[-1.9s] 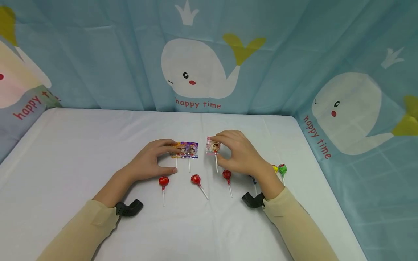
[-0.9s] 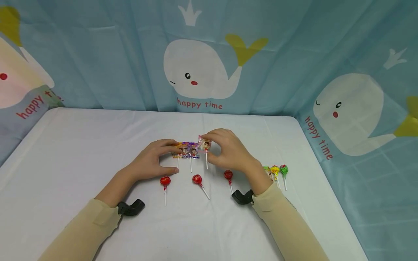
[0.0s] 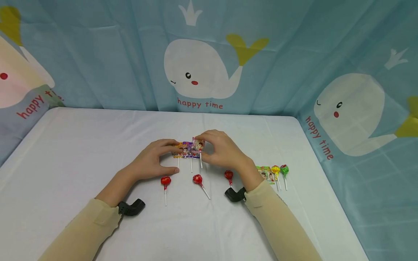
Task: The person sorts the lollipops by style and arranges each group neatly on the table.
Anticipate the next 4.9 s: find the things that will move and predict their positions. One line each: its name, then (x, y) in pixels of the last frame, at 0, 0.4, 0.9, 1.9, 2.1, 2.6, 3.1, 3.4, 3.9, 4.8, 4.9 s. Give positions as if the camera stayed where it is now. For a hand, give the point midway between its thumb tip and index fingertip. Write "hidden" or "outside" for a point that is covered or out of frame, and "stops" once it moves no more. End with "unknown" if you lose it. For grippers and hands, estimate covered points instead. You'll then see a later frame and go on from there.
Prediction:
right hand: (194, 147) (194, 149) (193, 151) (193, 152) (193, 152) (194, 152) (193, 152) (192, 153) (191, 153) (195, 155) (196, 155)

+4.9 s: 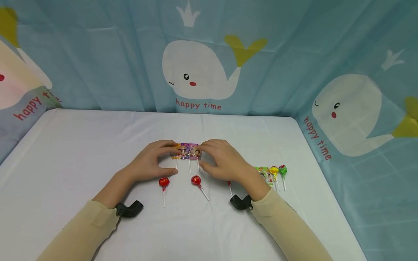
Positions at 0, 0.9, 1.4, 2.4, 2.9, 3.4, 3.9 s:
right hand: (194, 156) (205, 160) (212, 161) (226, 164) (233, 165) (239, 167) (244, 168)

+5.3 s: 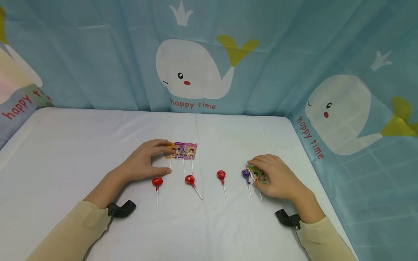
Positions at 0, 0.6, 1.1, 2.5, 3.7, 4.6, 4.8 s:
green flat-packet lollipop: (257, 173) (258, 174) (257, 173) (255, 168) (254, 162) (247, 154) (246, 154)
right hand: (248, 173) (248, 174) (249, 174) (247, 169) (246, 162) (240, 156) (238, 155)

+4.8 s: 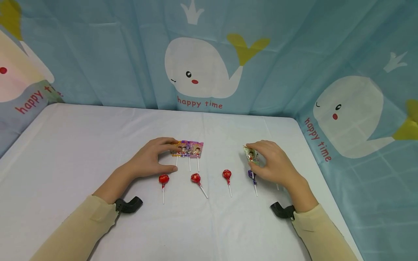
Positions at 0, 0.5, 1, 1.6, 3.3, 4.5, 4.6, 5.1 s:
green flat-packet lollipop: (252, 154) (247, 151) (242, 150) (237, 148) (220, 145) (209, 144) stops
right hand: (245, 155) (240, 153) (235, 151) (229, 149) (212, 146) (200, 145) (199, 144) (196, 142)

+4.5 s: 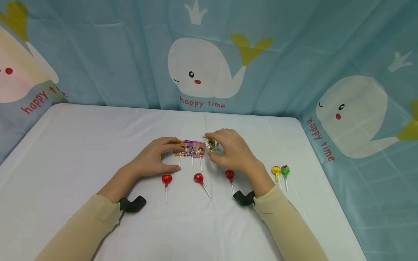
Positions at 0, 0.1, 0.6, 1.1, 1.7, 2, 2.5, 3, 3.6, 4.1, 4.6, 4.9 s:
right hand: (203, 144) (202, 144) (199, 142) (200, 145) (199, 148) (199, 148) (199, 148) (199, 150) (202, 152) (201, 159) (199, 172) (199, 183)

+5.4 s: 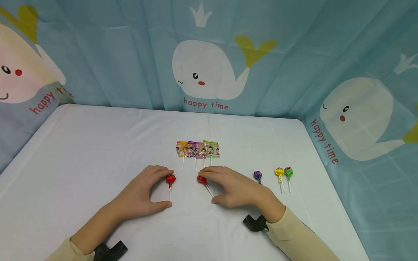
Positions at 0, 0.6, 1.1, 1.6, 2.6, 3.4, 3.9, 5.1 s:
red round lollipop: (202, 181) (202, 180) (201, 180) (197, 176) (186, 174) (183, 176) stops
right hand: (200, 188) (200, 189) (199, 190) (193, 185) (181, 184) (176, 186) stops

